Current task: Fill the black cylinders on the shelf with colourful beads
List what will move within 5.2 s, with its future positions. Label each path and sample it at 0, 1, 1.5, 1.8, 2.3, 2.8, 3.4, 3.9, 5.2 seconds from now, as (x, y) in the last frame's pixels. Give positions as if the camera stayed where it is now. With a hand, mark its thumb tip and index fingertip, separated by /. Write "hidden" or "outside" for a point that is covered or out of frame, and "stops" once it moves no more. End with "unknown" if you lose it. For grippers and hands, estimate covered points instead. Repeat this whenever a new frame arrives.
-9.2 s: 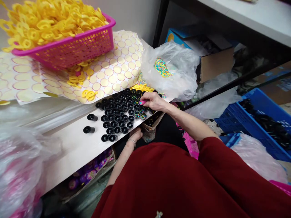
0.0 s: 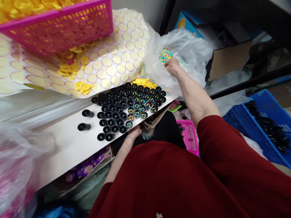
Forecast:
small pink scoop: (165, 64) (132, 102) (150, 75) (168, 66) (167, 60) (134, 94) (151, 70) (165, 65) (130, 83)
right hand: (163, 69)/(163, 69) (136, 101)/(134, 105) (146, 77)/(147, 76) (163, 66)/(165, 67) (162, 63)/(167, 61) (133, 94)/(134, 97) (148, 70)/(147, 71) (159, 67)/(163, 67) (135, 81)/(132, 84)

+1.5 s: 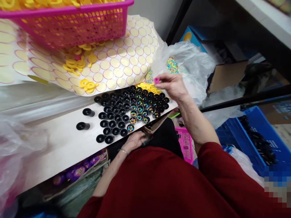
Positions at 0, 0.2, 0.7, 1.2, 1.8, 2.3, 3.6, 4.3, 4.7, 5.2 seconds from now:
small pink scoop: (157, 81) (173, 74) (174, 68) (139, 97) (158, 75) (171, 72) (136, 86) (169, 71) (175, 67) (139, 85)
left hand: (145, 139)/(145, 138) (129, 140)/(131, 136) (107, 121)/(104, 117) (103, 120)/(102, 115) (108, 105)/(106, 102) (107, 94)/(104, 97) (104, 96)/(104, 98) stops
right hand: (153, 82)/(154, 81) (168, 73)/(170, 74) (168, 70)/(173, 69) (138, 97)/(138, 100) (155, 75)/(154, 76) (165, 74)/(169, 74) (141, 84)/(138, 87) (165, 73)/(166, 73) (172, 69)/(175, 67) (138, 87)/(137, 87)

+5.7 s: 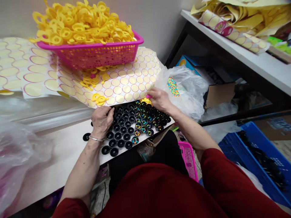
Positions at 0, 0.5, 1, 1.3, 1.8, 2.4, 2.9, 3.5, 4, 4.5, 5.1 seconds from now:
small pink scoop: (149, 96) (163, 92) (180, 88) (145, 101) (135, 99) (168, 87) (172, 92) (173, 111) (156, 137) (184, 94) (179, 94)
sticker backing sheet with yellow ovals: (121, 81) (128, 79) (127, 77) (124, 77) (123, 76) (123, 78) (126, 83) stops
left hand: (113, 109)/(113, 111) (127, 100)/(127, 99) (128, 95)/(126, 93) (128, 91)/(124, 93) (127, 89)/(124, 91) (127, 90)/(124, 92) (86, 129)/(77, 127) (103, 161)/(101, 155) (108, 159)/(107, 154) (116, 153)/(110, 148) (121, 149)/(113, 147)

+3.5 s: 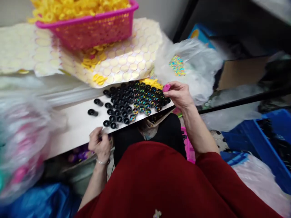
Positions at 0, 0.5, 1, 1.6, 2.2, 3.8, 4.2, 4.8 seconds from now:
small pink scoop: (166, 88) (148, 113) (187, 73) (179, 72) (132, 116) hidden (179, 71) (133, 107)
left hand: (104, 133)/(102, 129) (108, 132)/(107, 128) (116, 129)/(110, 124) (120, 125)/(113, 123) (120, 127)/(113, 124) (96, 126)/(91, 128) (92, 122)/(86, 121) (94, 121)/(90, 122)
right hand: (162, 93)/(165, 89) (145, 117)/(145, 114) (187, 76)/(184, 76) (173, 76)/(176, 75) (133, 114)/(131, 118) unknown

